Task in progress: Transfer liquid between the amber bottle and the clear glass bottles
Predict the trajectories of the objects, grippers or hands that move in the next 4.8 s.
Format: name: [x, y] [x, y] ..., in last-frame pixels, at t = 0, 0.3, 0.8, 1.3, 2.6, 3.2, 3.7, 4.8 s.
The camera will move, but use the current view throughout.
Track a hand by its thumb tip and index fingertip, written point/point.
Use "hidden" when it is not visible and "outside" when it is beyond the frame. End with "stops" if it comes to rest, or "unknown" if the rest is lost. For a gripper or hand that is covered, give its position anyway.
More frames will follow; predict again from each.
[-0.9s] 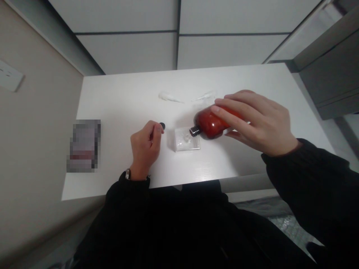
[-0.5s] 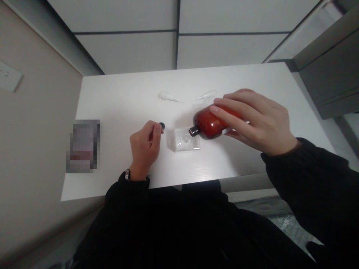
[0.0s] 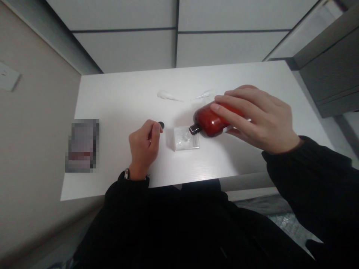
amber bottle: [221, 117] [221, 117] [221, 117] [221, 117] [217, 122] [256, 130] [272, 141] [239, 113]
square clear glass bottle: [186, 138] [186, 138] [185, 139] [185, 139] [185, 139] [173, 126] stops
square clear glass bottle: [204, 99] [204, 99] [204, 99] [204, 99] [204, 99] [204, 99] [207, 108] [197, 121]
left hand: [158, 124]/[161, 135] [188, 154]/[179, 123] [186, 152]/[183, 123] [187, 152]/[183, 124] [186, 151]/[183, 125] [175, 137]/[168, 111] [209, 120]/[210, 84] [144, 111]/[141, 102]
right hand: [220, 124]/[208, 105] [220, 124]/[208, 106] [221, 124]/[210, 106] [218, 126]/[209, 106] [216, 132]/[210, 106] [240, 146]/[263, 112] [258, 156]/[278, 124] [229, 127]/[246, 96]

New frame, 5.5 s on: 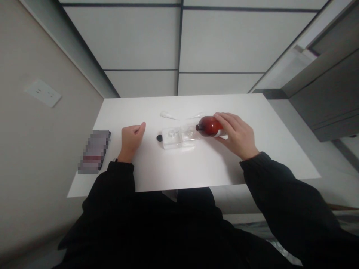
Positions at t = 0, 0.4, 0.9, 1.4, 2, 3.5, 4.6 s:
amber bottle: [213, 126] [213, 124] [212, 122] [214, 121] [214, 119] [217, 116] [218, 115]
right hand: [214, 132]/[213, 115] [215, 131]/[211, 113] [217, 128]/[209, 113] [218, 127]/[207, 112] [219, 125]/[206, 111] [220, 122]/[208, 109] [223, 121]/[208, 107]

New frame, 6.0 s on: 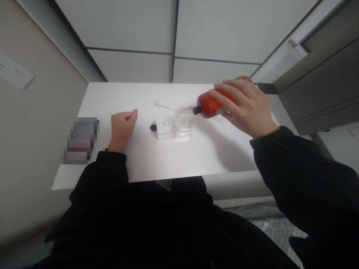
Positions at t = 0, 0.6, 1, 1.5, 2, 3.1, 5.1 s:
amber bottle: [218, 100] [216, 100] [215, 101] [213, 101] [212, 101] [206, 100] hidden
right hand: [223, 107]/[207, 90] [217, 110]/[203, 92] [216, 111]/[201, 94] [216, 106]/[200, 95] [216, 107]/[198, 96] [211, 105]/[189, 99] unknown

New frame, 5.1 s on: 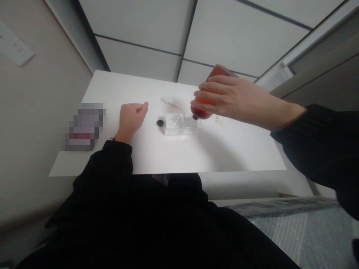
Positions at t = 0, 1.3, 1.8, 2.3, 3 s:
amber bottle: hidden [219, 129] [210, 117] stops
small black bottle cap: [160, 123] [158, 121] [155, 103] [234, 98] [223, 100]
left hand: [146, 105]/[134, 115] [156, 127]/[159, 115] [156, 107]/[155, 103] [231, 100]/[231, 99] [226, 106]/[219, 104]

